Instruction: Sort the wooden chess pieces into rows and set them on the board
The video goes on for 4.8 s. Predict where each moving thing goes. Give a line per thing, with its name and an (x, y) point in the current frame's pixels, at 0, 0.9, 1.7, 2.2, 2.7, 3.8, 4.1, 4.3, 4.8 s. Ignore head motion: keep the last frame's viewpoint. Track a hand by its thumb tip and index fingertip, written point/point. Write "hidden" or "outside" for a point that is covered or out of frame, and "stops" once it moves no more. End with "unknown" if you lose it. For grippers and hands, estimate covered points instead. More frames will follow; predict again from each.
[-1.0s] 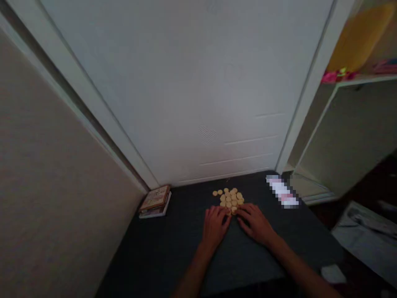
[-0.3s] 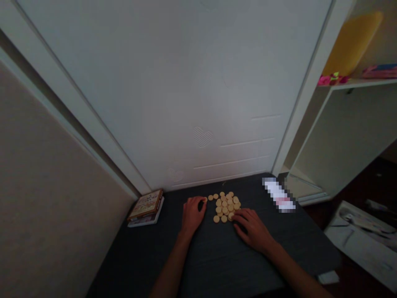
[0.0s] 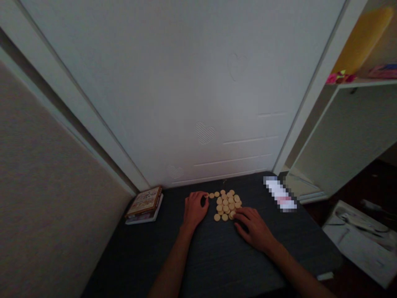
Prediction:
round wooden chess piece: hidden hidden hidden hidden hidden hidden hidden (237, 199) (243, 189)
left hand: (206, 201)/(208, 196) (210, 199)/(211, 196) (217, 215)/(218, 209) (218, 215)/(218, 207) (218, 215)/(218, 207) (219, 217)/(221, 208) stops
right hand: (239, 226)/(233, 217) (236, 222)/(234, 219) (240, 193)/(237, 191) (240, 195)/(233, 192) (241, 194)/(235, 192) (243, 208)/(236, 202) (243, 205)/(236, 200) (241, 203)/(236, 200) (243, 193)/(241, 189)

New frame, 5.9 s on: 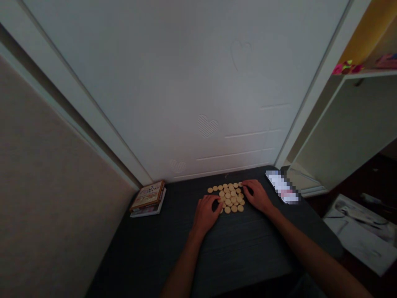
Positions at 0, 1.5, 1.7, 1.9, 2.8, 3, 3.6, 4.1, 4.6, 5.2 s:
left hand: (221, 204)/(221, 201) (220, 199)/(220, 194) (221, 199)/(221, 194) (221, 198)/(220, 194) (234, 210)/(234, 196) (233, 211)/(234, 197) (231, 208)/(232, 199) (231, 207)/(231, 199) (221, 200)/(225, 197) (222, 199)/(222, 196)
right hand: (245, 189)/(241, 185) (239, 205)/(238, 201) (239, 205)/(238, 202) (239, 205)/(237, 203) (237, 204)/(231, 194) (236, 205)/(232, 195) (237, 194)/(234, 192) (244, 189)/(242, 185) (246, 191)/(245, 190) (248, 193)/(243, 189)

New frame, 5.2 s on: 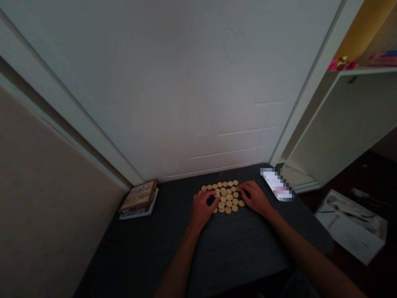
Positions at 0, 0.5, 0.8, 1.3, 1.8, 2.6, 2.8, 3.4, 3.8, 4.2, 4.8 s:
left hand: (216, 198)/(216, 195) (197, 197)/(196, 194) (199, 198)/(199, 194) (202, 200)/(203, 196) (228, 209)/(226, 194) (228, 210)/(226, 194) (226, 204)/(224, 191) (224, 195)/(225, 192) (218, 193)/(218, 188) (196, 202)/(197, 196) (222, 210)/(223, 203)
right hand: (242, 192)/(237, 188) (243, 191)/(239, 188) (242, 192)/(238, 188) (234, 202)/(230, 195) (238, 211)/(234, 202) (234, 202)/(230, 193) (236, 202)/(232, 196) (241, 203)/(236, 200) (242, 205)/(237, 201) (242, 207)/(237, 202) (242, 202)/(237, 199)

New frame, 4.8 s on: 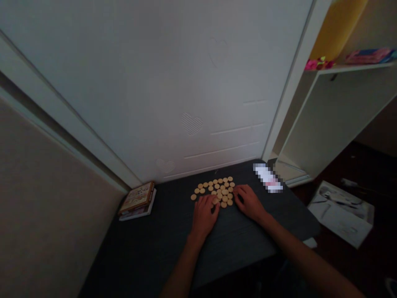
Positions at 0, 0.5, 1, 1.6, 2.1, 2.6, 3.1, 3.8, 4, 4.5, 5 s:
pile of round wooden chess pieces: (221, 192) (221, 192) (221, 192) (221, 192) (221, 192) (221, 192) (221, 192) (214, 190) (211, 186) (207, 180) (206, 183)
left hand: (218, 205)/(218, 198) (208, 201)/(210, 200) (220, 211)/(224, 201) (218, 201)/(218, 197) (218, 199)/(217, 194) (213, 205)/(212, 202) (209, 215)/(206, 203) (214, 207)/(206, 184) (212, 202)/(206, 182) (210, 199)/(204, 181) (209, 199)/(204, 183)
right hand: (236, 197)/(232, 194) (227, 206)/(224, 202) (225, 206)/(224, 204) (243, 190)/(242, 190) (233, 197)/(230, 191) (231, 197)/(228, 194) (237, 213)/(235, 192) (222, 206)/(218, 180) (218, 203)/(214, 179) (213, 196)/(209, 179) (212, 197)/(211, 180)

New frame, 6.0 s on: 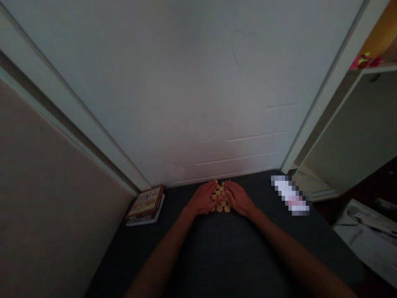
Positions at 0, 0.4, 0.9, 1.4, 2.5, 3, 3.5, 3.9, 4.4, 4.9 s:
left hand: (223, 199)/(220, 184) (221, 218)/(216, 191) (218, 207)/(211, 189) (220, 222)/(214, 209) (218, 217)/(212, 204) (218, 219)/(212, 194) (217, 210)/(213, 188) (221, 200)/(219, 185) (225, 208)/(220, 190) (207, 213)/(203, 197)
right hand: (226, 194)/(223, 184) (221, 209)/(219, 189) (223, 200)/(221, 187) (233, 211)/(231, 198) (236, 208)/(234, 197) (226, 219)/(224, 192) (226, 209)/(224, 187) (230, 199)/(228, 187) (240, 190)/(237, 186) (239, 206)/(239, 203)

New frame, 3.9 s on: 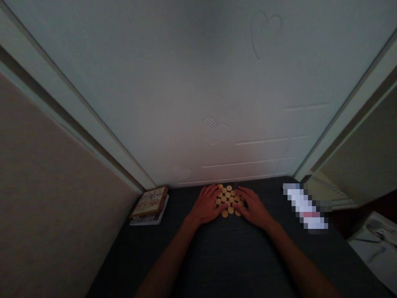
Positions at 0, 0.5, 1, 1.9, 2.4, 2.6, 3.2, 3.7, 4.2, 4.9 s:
round wooden chess piece: hidden hidden (245, 211) (241, 218) (237, 221) (245, 217) (260, 210) stops
round wooden chess piece: hidden hidden hidden (238, 212) (238, 212) (238, 212) (238, 212) (242, 229) (237, 222) (238, 221)
left hand: (227, 206)/(225, 190) (230, 216)/(226, 196) (211, 219)/(208, 202) (238, 225)/(237, 212) (235, 222)/(238, 226) (236, 225)/(240, 225) (239, 223)/(240, 213) (244, 237)/(245, 232) (239, 227)/(239, 218) (237, 221)/(237, 218)
right hand: (236, 206)/(235, 192) (248, 197)/(245, 192) (245, 215)/(246, 211) (245, 219)/(244, 216) (238, 226)/(237, 221) (247, 219)/(242, 213) (259, 209)/(258, 208) (266, 203)/(263, 203) (241, 230)/(235, 219) (240, 229)/(236, 218)

